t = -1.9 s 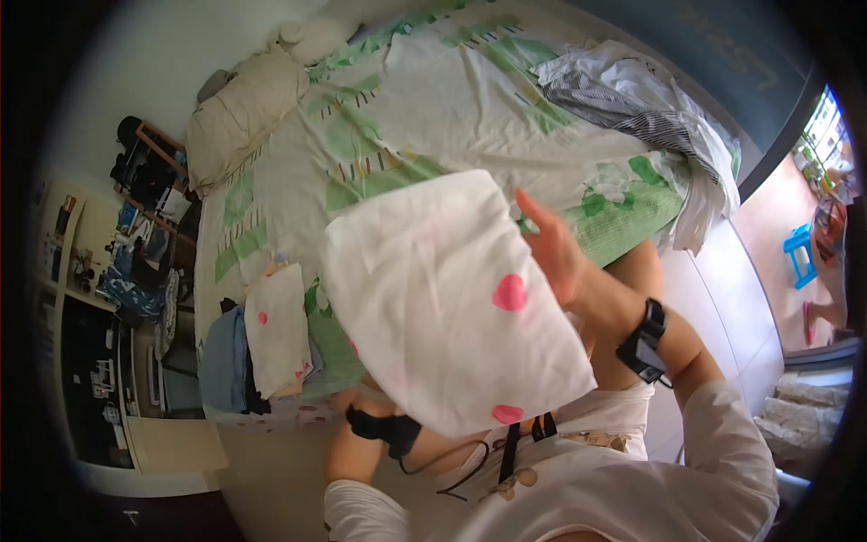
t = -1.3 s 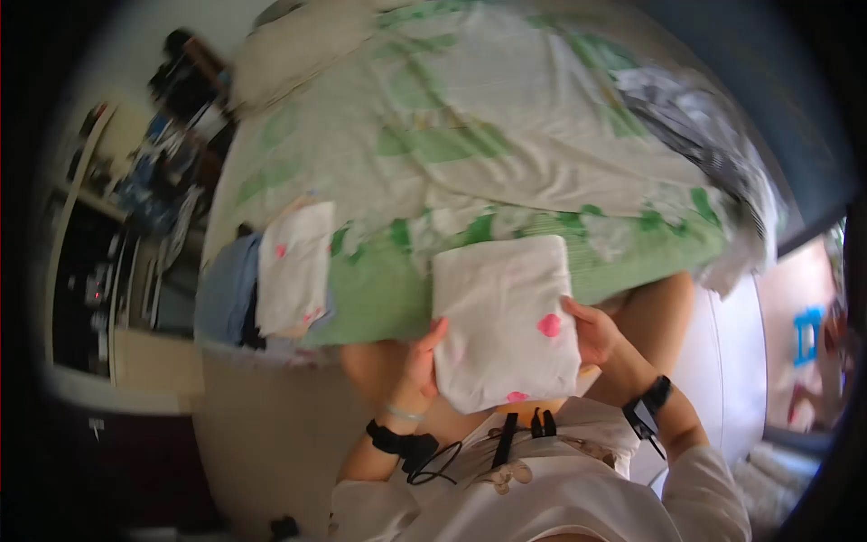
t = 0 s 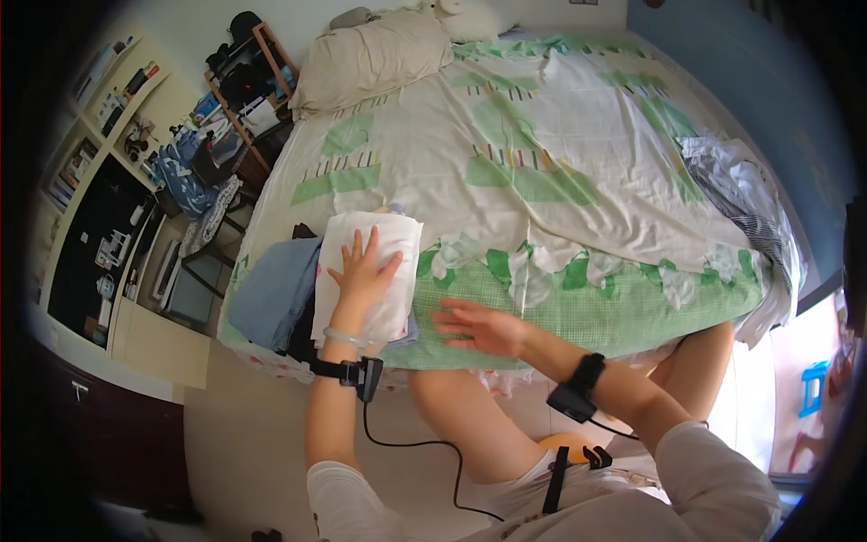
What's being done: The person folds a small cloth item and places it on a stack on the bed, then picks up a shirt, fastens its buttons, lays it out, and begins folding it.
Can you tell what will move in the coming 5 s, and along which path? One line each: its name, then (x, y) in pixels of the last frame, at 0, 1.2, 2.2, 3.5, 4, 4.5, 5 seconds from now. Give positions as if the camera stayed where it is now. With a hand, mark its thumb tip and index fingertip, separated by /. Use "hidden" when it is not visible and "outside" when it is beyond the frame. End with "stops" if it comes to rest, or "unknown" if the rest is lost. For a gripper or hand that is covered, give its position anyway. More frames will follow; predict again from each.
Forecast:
white shirt with striped panels: (742, 203) (749, 201) (633, 306) (604, 360) (606, 341) (602, 337) (599, 341)
left hand: (402, 258)/(372, 228) (412, 277)/(384, 252) (596, 217)/(590, 219) (472, 343)/(473, 316) (457, 354)/(454, 323) (456, 322)/(448, 302) (439, 323)/(432, 307)
right hand: (457, 309)/(440, 304) (784, 249)/(789, 233) (740, 281)/(740, 270) (756, 289)/(744, 285) (765, 275)/(752, 275) (752, 271)/(743, 282) (748, 264)/(738, 279)

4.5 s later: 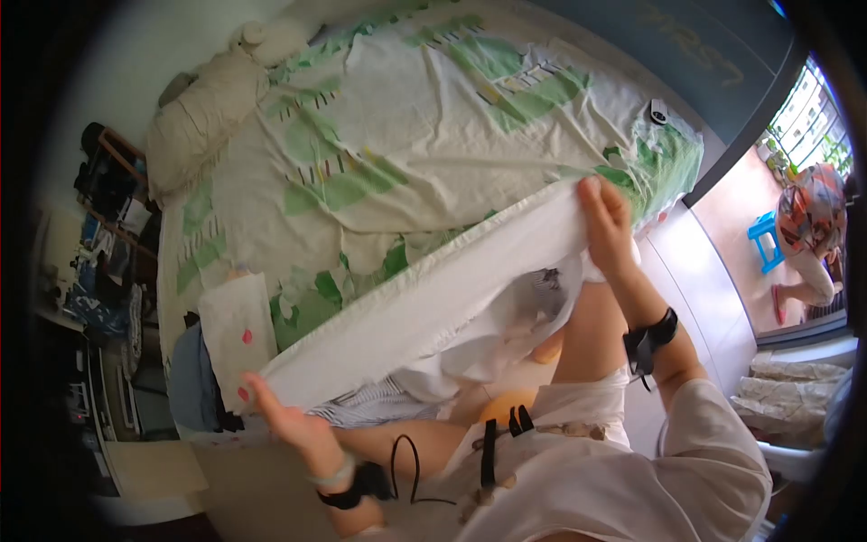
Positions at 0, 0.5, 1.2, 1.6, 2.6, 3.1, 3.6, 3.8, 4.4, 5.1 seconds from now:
white shirt with striped panels: (440, 318) (443, 320) (455, 334) (501, 301) (520, 291) (516, 290) (514, 291) (517, 291) stops
left hand: (258, 375)/(264, 354) (254, 378)/(260, 360) (233, 424)/(226, 403) (388, 367)/(390, 340) (485, 357)/(490, 348) (486, 354)/(492, 343) (492, 357)/(493, 346) (493, 358)/(494, 347) (514, 358)/(497, 351) (504, 352)/(491, 345)
right hand: (578, 188)/(569, 206) (565, 184)/(558, 206) (563, 238)/(544, 242) (522, 324)/(514, 313) (534, 349)/(526, 334) (531, 342)/(530, 334) (543, 321)/(530, 310) (524, 352)/(522, 333) (525, 314)/(526, 316) (531, 316)/(522, 318)

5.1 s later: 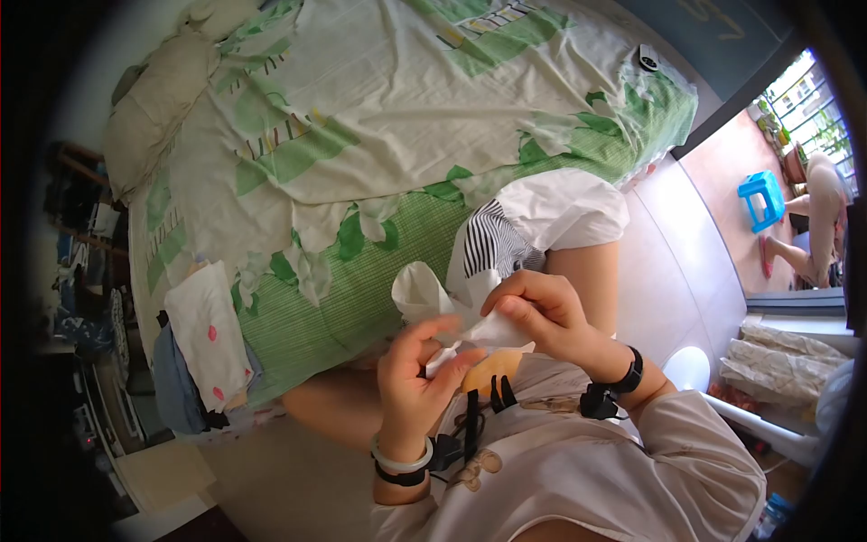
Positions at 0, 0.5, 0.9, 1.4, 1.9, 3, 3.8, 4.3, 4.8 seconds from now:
white shirt with striped panels: (488, 268) (491, 285) (517, 272) (528, 264) (503, 269) (463, 290) (435, 379) (335, 172) (351, 196)
left hand: (472, 347)/(455, 338) (202, 395)/(227, 394) (414, 294)/(402, 262) (464, 302)/(448, 300) (335, 338)/(322, 342) (318, 374)/(305, 384) (207, 486)/(211, 463) (136, 104)/(141, 88) (345, 335)/(292, 312)
right hand: (501, 306)/(491, 307) (645, 157)/(635, 168) (617, 179)/(609, 187) (642, 158)/(629, 161) (632, 139)/(620, 146) (568, 201)/(565, 203) (687, 138)/(639, 144) unknown

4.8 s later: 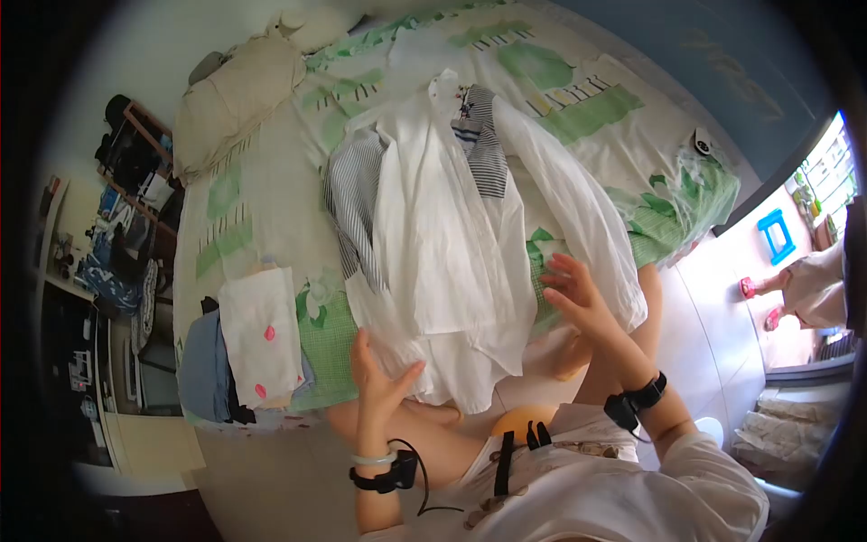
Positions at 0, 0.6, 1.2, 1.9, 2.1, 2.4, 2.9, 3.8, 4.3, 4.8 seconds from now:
white shirt with striped panels: (447, 237) (462, 253) (481, 240) (449, 252) (456, 256) (465, 252) (477, 249) (480, 248) (482, 250) (488, 246)
left hand: (414, 362)/(366, 331) (369, 373)/(364, 372) (418, 353)/(387, 339) (371, 378)/(368, 379) (383, 385)/(378, 387) (463, 388)/(457, 391) (460, 345)/(448, 337) (442, 341)/(437, 338) (471, 338)/(465, 332) (474, 341)/(469, 333)
right hand: (539, 300)/(546, 257) (617, 253)/(614, 227) (587, 271)/(603, 255) (489, 372)/(462, 364) (490, 380)/(471, 374) (514, 400)/(498, 397) (499, 349)/(494, 337) (497, 323)/(493, 317) (488, 334)/(488, 325) (486, 335)/(482, 328)

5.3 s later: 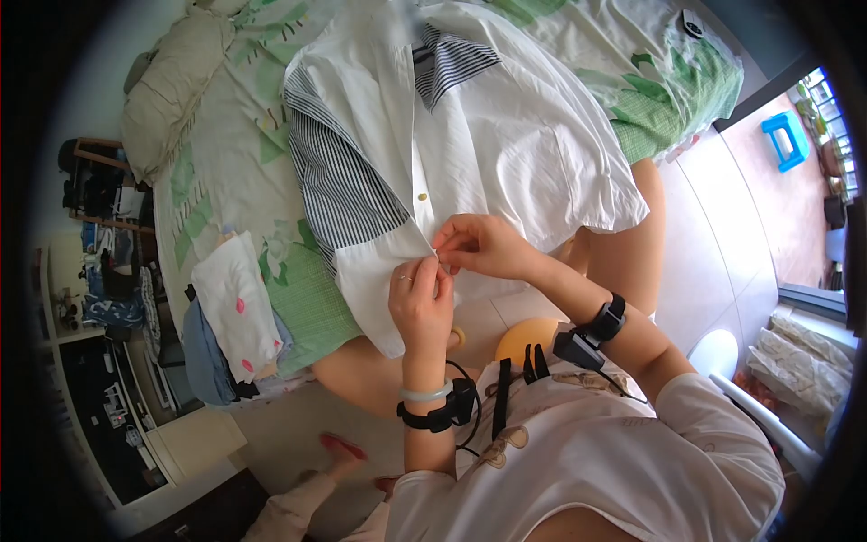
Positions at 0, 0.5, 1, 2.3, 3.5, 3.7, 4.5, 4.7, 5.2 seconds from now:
white shirt with striped panels: (433, 156) (442, 152) (440, 150) (434, 212) (461, 187) (463, 179) (451, 187) (450, 186) (459, 184)
left hand: (436, 268)/(433, 261) (439, 269)/(439, 265) (450, 270)/(442, 264) (294, 353)/(300, 346) (466, 244)/(443, 258) (469, 238)/(445, 258) (448, 266)/(441, 265) (449, 267)/(445, 263) (455, 257)/(448, 251)
right hand: (445, 258)/(440, 249) (440, 253)/(443, 251) (450, 250)/(447, 233) (678, 192)/(643, 179) (508, 244)/(505, 232) (505, 238)/(501, 226) (461, 259)/(456, 251) (462, 257)/(456, 250) (465, 250)/(460, 247)

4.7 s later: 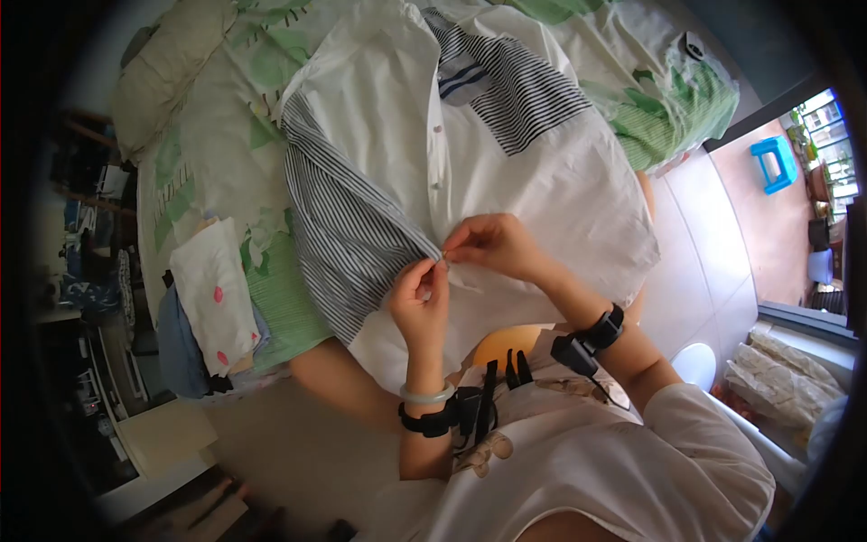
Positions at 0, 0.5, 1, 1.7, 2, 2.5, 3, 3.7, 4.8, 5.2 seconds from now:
white shirt with striped panels: (447, 183) (456, 182) (453, 183) (453, 180) (453, 179) (453, 180) (455, 178) (458, 180) (455, 214) (448, 211)
left hand: (441, 266)/(436, 261) (447, 256)/(440, 249) (452, 256)/(445, 251) (446, 254)/(442, 247) (444, 253)/(441, 247) (439, 251)/(436, 246) (447, 253)/(444, 242) (443, 260)/(437, 240) (293, 348)/(272, 338) (412, 269)/(394, 268)
right hand: (455, 256)/(449, 248) (459, 248)/(453, 246) (460, 244)/(462, 230) (461, 247)/(463, 227) (464, 253)/(462, 229) (463, 254)/(467, 231) (462, 249)/(471, 225) (463, 255)/(470, 230) (644, 266)/(648, 252) (506, 259)/(503, 240)

